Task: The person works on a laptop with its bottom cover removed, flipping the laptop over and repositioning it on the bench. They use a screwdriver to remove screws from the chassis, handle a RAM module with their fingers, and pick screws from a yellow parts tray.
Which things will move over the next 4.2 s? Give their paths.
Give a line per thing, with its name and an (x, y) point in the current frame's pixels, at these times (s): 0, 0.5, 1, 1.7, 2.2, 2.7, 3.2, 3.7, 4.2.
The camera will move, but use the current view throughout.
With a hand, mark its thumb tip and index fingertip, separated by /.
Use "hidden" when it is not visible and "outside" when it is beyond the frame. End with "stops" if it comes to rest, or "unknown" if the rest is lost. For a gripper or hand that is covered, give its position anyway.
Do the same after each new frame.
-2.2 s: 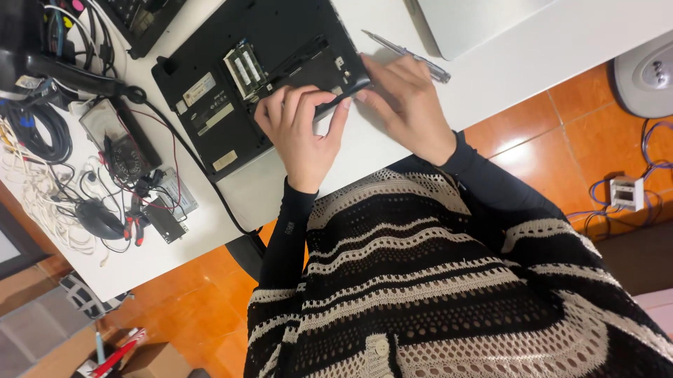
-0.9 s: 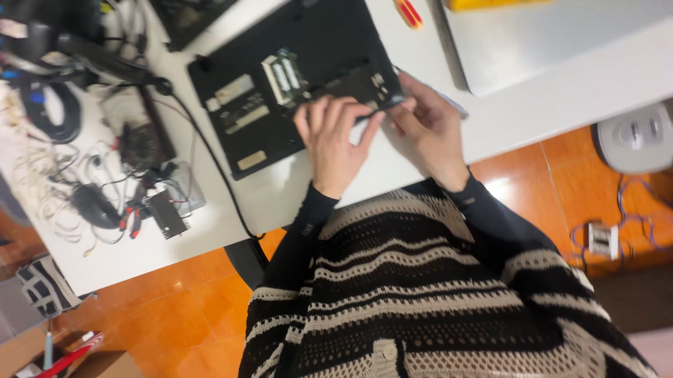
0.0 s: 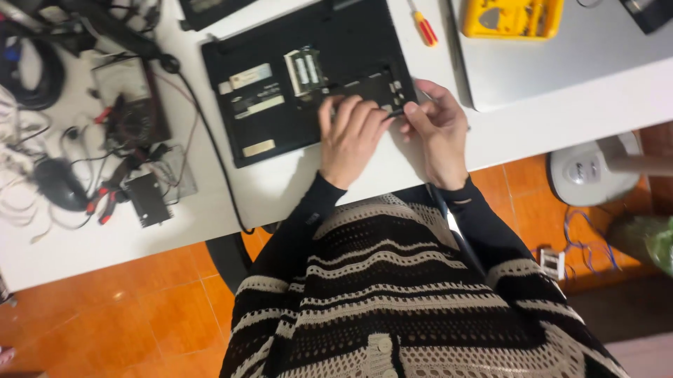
right hand: (410, 107)/(415, 84) (407, 115)/(412, 81) (403, 111)/(410, 79) (401, 117)/(409, 82) (407, 120)/(411, 90) (402, 117)/(408, 88) (401, 116)/(407, 88) (406, 113)/(405, 92) (405, 116)/(406, 105)

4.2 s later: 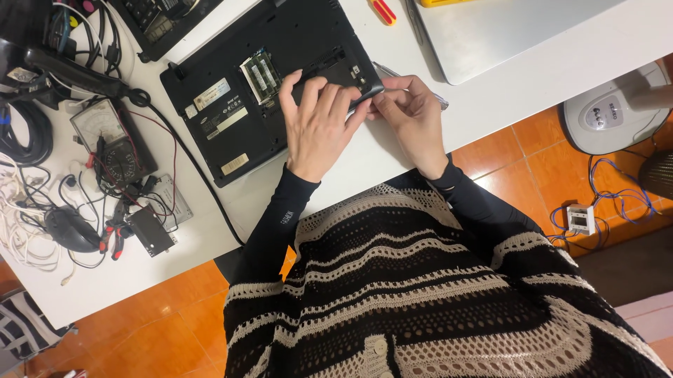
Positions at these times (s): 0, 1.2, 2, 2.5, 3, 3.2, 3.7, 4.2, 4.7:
black laptop: (269, 80) (276, 81) (270, 83) (257, 75) (254, 82) (251, 80) (226, 78) (230, 73) (236, 66)
left hand: (364, 99)/(350, 96) (364, 100)/(351, 96) (361, 101)/(348, 100) (344, 107)/(347, 97) (357, 113)/(350, 107) (353, 115)/(352, 108) (238, 121)/(224, 95) (212, 116)/(176, 89) (200, 110)/(174, 87)
right hand: (380, 96)/(380, 83) (375, 93)/(368, 67) (374, 93)/(364, 71) (365, 87)/(363, 77) (364, 96)/(370, 76) (363, 96)/(369, 78) (354, 72)/(354, 41) (290, 78)/(297, 11) (288, 68)/(297, 4)

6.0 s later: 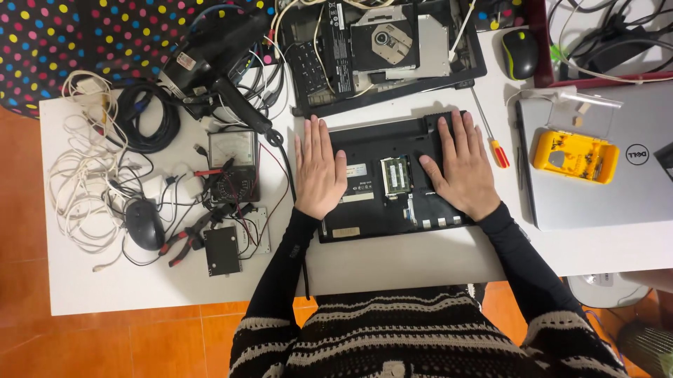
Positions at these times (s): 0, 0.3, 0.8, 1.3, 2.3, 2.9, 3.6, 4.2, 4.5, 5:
red and yellow screwdriver: (493, 142) (493, 142) (493, 142) (493, 142) (493, 142) (493, 142) (493, 142) (493, 142) (501, 140) (462, 126)
left hand: (339, 153)/(318, 122) (338, 154)/(317, 124) (341, 151)/(322, 121) (343, 155)/(319, 125) (332, 162)/(305, 139) (383, 160)/(387, 155) (397, 179)/(401, 175) (347, 153)/(352, 147) (327, 142)/(334, 134) (311, 139)/(321, 132)
right hand: (422, 159)/(443, 119) (436, 167)/(456, 127) (479, 295)/(473, 288) (482, 300)/(474, 290) (558, 147)/(559, 140) (453, 171)/(461, 166) (406, 184)/(408, 176) (508, 142)/(521, 132) (502, 152)/(515, 151) (468, 141)/(467, 128)

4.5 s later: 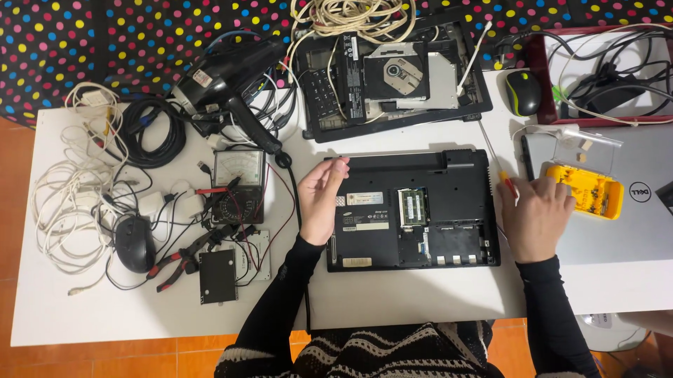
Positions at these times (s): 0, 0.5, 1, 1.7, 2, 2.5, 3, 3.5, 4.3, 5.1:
red and yellow screwdriver: (503, 174) (475, 162) (398, 212) (398, 219) (398, 219) (398, 219) (397, 218) (403, 214) (408, 211) (448, 185)
small screw: hidden hidden (333, 164) (328, 170) (326, 171) (330, 173) (328, 172) (331, 171) (323, 177) (334, 172)
left hand: (341, 166)/(346, 158) (324, 162)/(333, 155) (322, 170)/(333, 168) (316, 170)/(328, 169) (317, 170)/(329, 168) (319, 172)/(331, 169) (318, 171)/(328, 168) (323, 171)/(333, 169) (314, 175)/(321, 174) (336, 178)/(340, 178)
right hand: (503, 186)/(515, 185) (480, 177)/(478, 164) (400, 220)/(397, 209) (399, 223)/(395, 212) (398, 223)/(395, 213) (398, 223)/(394, 212) (398, 223)/(395, 211) (401, 218)/(399, 207) (415, 227)/(421, 220) (440, 209)/(448, 182)

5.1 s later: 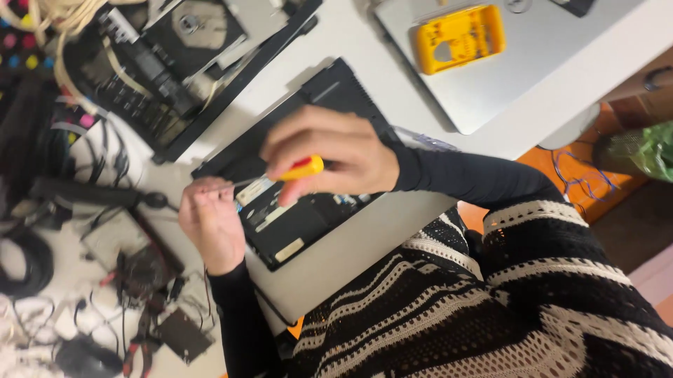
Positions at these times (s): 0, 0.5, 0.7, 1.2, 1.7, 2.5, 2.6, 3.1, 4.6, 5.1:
red and yellow screwdriver: (280, 173) (143, 185) (145, 191) (168, 144) (178, 144) (158, 168) (139, 173) (128, 183) (90, 213) (124, 199)
small screw: (196, 188) (199, 182) (190, 184) (162, 203) (170, 200) hidden hidden hidden hidden hidden
left hand: (198, 197)/(205, 191) (198, 184)/(193, 184) (191, 187)/(186, 187) (217, 191)/(165, 169) (226, 194)/(184, 170) (223, 192)/(184, 169) (223, 192)/(185, 169) (224, 196)/(187, 173) (223, 196)/(187, 172) (222, 204)/(186, 177)
right hand: (285, 207)/(273, 173) (169, 188)/(136, 162) (174, 190)/(134, 166) (203, 146)/(164, 120) (207, 143)/(163, 113) (164, 164)/(132, 141) (149, 171)/(106, 152) (139, 174)/(113, 172) (113, 227)/(58, 222) (131, 202)/(89, 198)

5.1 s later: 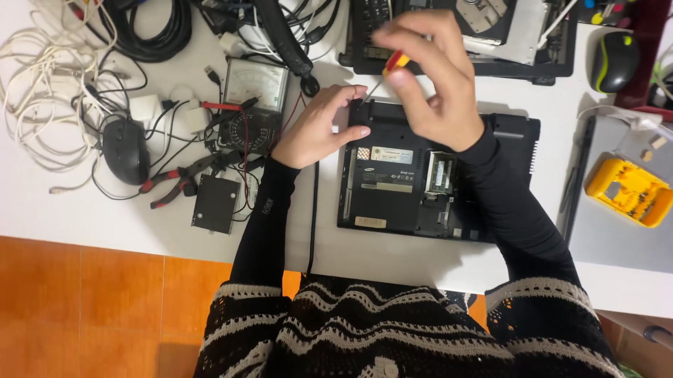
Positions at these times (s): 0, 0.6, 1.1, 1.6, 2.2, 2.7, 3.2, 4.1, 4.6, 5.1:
red and yellow screwdriver: (390, 69) (381, 82) (382, 83) (390, 72) (387, 85) (388, 87) (383, 83) (381, 81) (383, 80) (379, 87)
right hand: (381, 76)/(379, 47) (373, 88)/(383, 63) (371, 101)/(375, 66) (382, 83)/(378, 50) (375, 94)/(379, 68) (377, 102)/(380, 70) (383, 86)/(378, 58) (379, 83)/(375, 56) (383, 82)/(375, 56) (375, 93)/(377, 67)

